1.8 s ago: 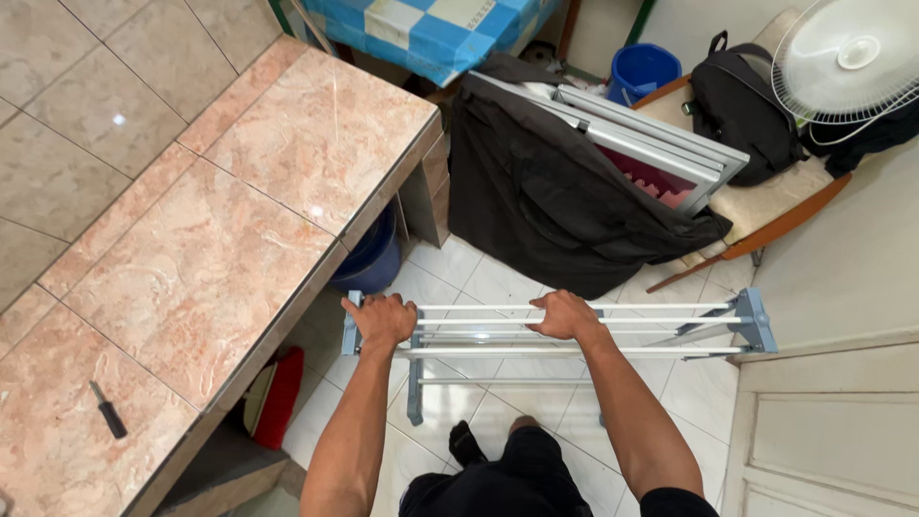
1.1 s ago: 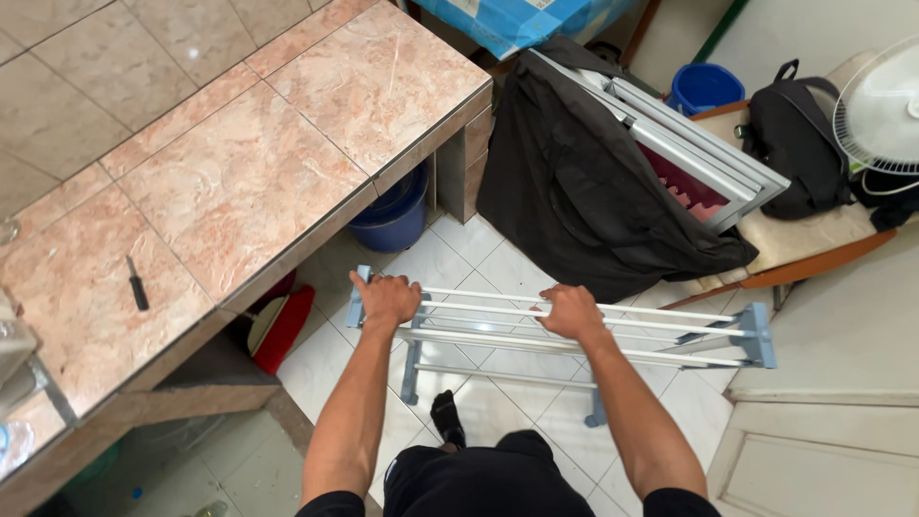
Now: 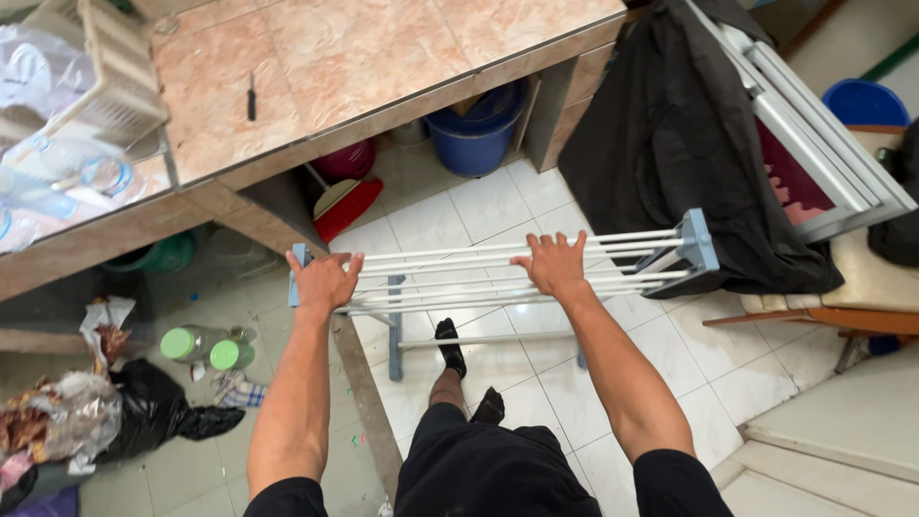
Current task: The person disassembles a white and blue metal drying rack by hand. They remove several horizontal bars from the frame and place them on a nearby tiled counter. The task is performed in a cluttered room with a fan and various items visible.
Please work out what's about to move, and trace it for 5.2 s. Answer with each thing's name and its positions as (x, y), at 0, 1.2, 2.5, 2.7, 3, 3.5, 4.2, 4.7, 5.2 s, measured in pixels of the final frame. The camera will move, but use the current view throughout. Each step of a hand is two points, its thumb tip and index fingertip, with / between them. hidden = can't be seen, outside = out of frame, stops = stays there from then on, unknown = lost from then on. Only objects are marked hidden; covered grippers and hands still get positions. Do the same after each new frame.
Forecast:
white and blue drying rack: (495, 279) (503, 271) (498, 268) (498, 268) (490, 268) (508, 276) (518, 285) (527, 287) (518, 290)
left hand: (358, 255)/(348, 259) (469, 255)/(456, 242) (458, 253)/(458, 244) (464, 252)/(465, 240) (512, 255)/(502, 237) (649, 265)/(666, 244) (625, 265)/(662, 244) (633, 263)/(653, 243) (627, 266)/(652, 244)
right hand: (513, 258)/(531, 237) (534, 297)/(543, 257) (531, 312)/(518, 301) (523, 304)/(517, 292) (529, 290)/(527, 277) (686, 306)/(704, 291) (700, 296)/(690, 297) (723, 290)/(710, 301) (716, 282)/(704, 296)

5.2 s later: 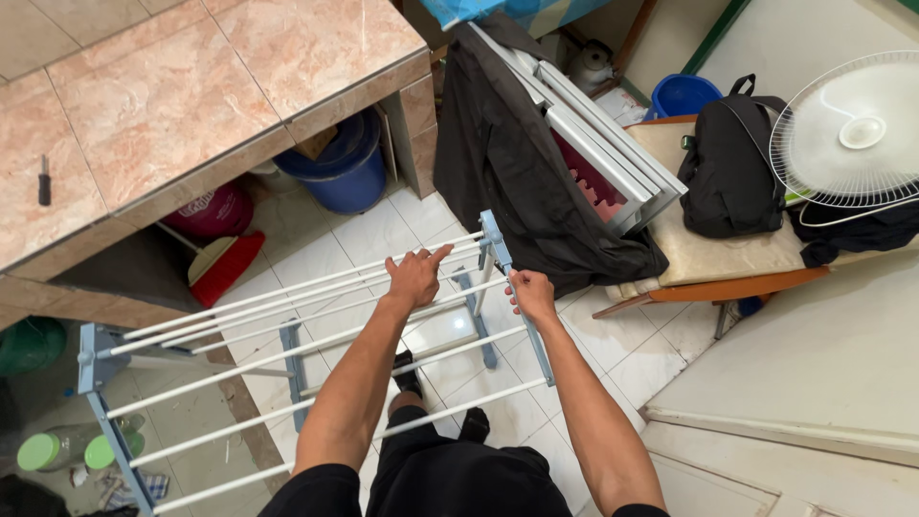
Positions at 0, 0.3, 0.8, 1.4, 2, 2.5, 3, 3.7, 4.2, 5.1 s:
white and blue drying rack: (316, 325) (319, 330) (310, 327) (278, 304) (260, 288) (255, 288) (261, 285) (285, 295) (321, 318) (329, 315)
left hand: (426, 273)/(447, 246) (438, 287)/(436, 253) (329, 325)/(319, 302) (114, 412)/(74, 398) (115, 409)/(88, 382) (78, 399)/(66, 375) (79, 391)/(68, 367) (185, 352)/(162, 327) (336, 342)/(315, 312) (317, 390)/(293, 366)
right hand: (510, 270)/(506, 285) (509, 268)/(514, 268) (401, 297)/(403, 262) (200, 345)/(193, 312) (101, 328)/(57, 310) (139, 323)/(87, 315) (132, 328)/(89, 318) (248, 325)/(241, 295) (393, 327)/(392, 295) (443, 313)/(448, 287)

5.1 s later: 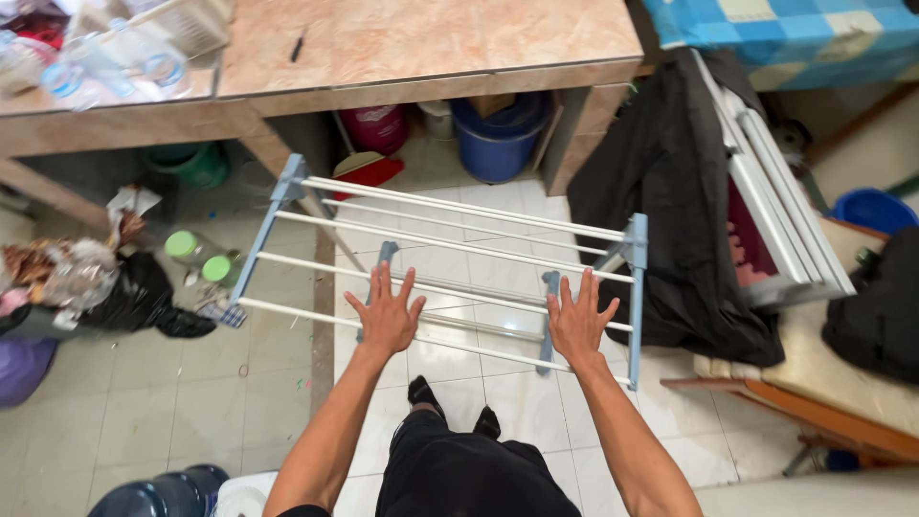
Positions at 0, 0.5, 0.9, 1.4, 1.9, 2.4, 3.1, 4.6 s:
white and blue drying rack: (459, 247) (447, 240) (460, 228) (454, 211) (453, 220) (440, 221) (428, 211) (436, 248)
left hand: (421, 299)/(411, 271) (354, 295)/(336, 267) (321, 272)/(303, 244) (313, 214)/(303, 186) (331, 184)/(336, 159) (306, 202)/(316, 176) (305, 256)/(302, 255) (417, 387)/(432, 366)
right hand: (550, 298)/(564, 280) (463, 296)/(477, 280) (401, 280)/(421, 258) (391, 236)/(411, 224) (381, 225)/(410, 212) (376, 229)/(403, 215) (390, 241)/(415, 219) (436, 316)/(446, 284)

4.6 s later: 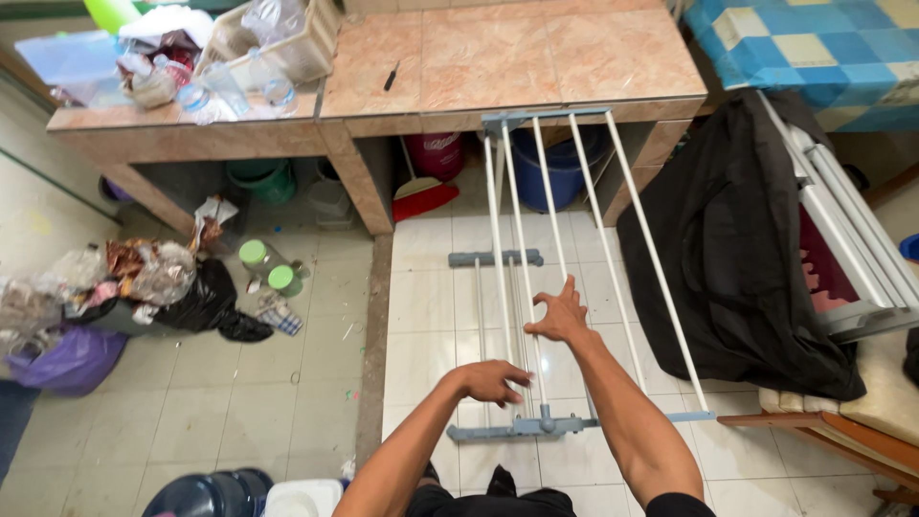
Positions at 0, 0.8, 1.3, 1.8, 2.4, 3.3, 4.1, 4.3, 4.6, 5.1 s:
white and blue drying rack: (531, 266) (539, 265) (536, 258) (517, 244) (509, 218) (503, 210) (501, 217) (504, 217) (503, 216) (508, 224)
left hand: (517, 399)/(527, 381) (520, 241)/(561, 220) (522, 229)/(566, 221) (509, 224)/(545, 205) (494, 212)/(500, 172) (488, 194)/(488, 165) (491, 200)/(497, 171) (492, 202)/(498, 174) (490, 203)/(499, 191) (579, 255)/(591, 247)
right hand: (529, 332)/(536, 302) (547, 335)/(550, 302) (557, 339)/(557, 308) (576, 321)/(575, 289) (582, 246)/(588, 249) (516, 252)/(524, 230) (524, 274)/(521, 256) (531, 281)/(534, 261) (610, 308)/(626, 302) (651, 321)/(651, 319)

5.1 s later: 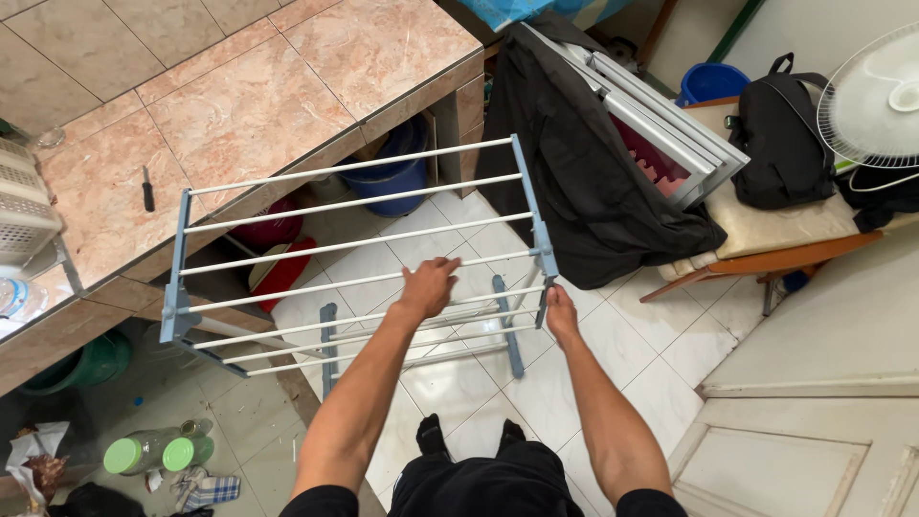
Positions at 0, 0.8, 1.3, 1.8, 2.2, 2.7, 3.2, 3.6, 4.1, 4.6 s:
white and blue drying rack: (366, 287) (374, 291) (375, 288) (365, 300) (382, 289) (359, 274) (336, 273) (345, 269) (372, 251) (412, 233)
left hand: (452, 279)/(458, 261) (470, 276)/(477, 249) (473, 283)/(477, 251) (441, 290)/(440, 260) (327, 331)/(311, 304) (188, 384)/(161, 359) (177, 378)/(158, 358) (176, 364)/(160, 344) (197, 340)/(182, 316) (235, 279)/(228, 257)
right hand: (549, 285)/(547, 280) (557, 278)/(551, 306) (554, 271)/(550, 298) (537, 267)/(557, 245) (390, 291)/(395, 258) (222, 310)/(209, 280) (185, 317)/(171, 310) (187, 315)/(170, 306) (272, 277)/(275, 251) (370, 239)/(376, 220)

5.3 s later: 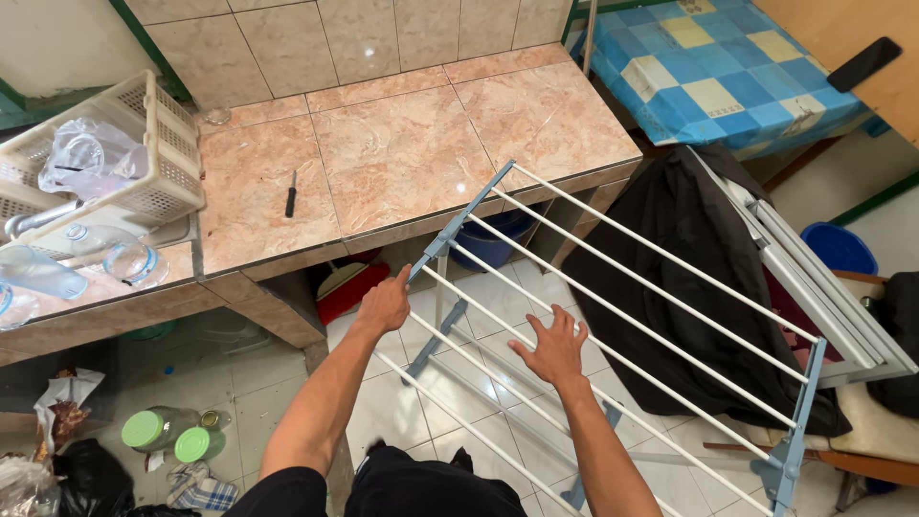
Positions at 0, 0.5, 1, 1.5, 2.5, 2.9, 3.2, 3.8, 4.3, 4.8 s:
white and blue drying rack: (596, 342) (582, 334) (541, 326) (533, 327) (518, 317) (514, 313) (513, 319) stops
left hand: (406, 288)/(407, 263) (394, 262)/(398, 241) (377, 230)/(386, 224) (353, 247)/(365, 251) (311, 237)/(347, 252) (321, 235)/(352, 255) (345, 251)/(353, 265) (344, 251)/(351, 267) stops
right hand: (514, 341)/(531, 316) (505, 327)/(514, 304) (477, 309)/(488, 292) (473, 303)/(488, 287) (314, 272)/(325, 273) (321, 270)/(329, 277) (318, 273)/(331, 278) (325, 281)/(338, 282) (323, 279)/(340, 276) (320, 274)/(334, 282)

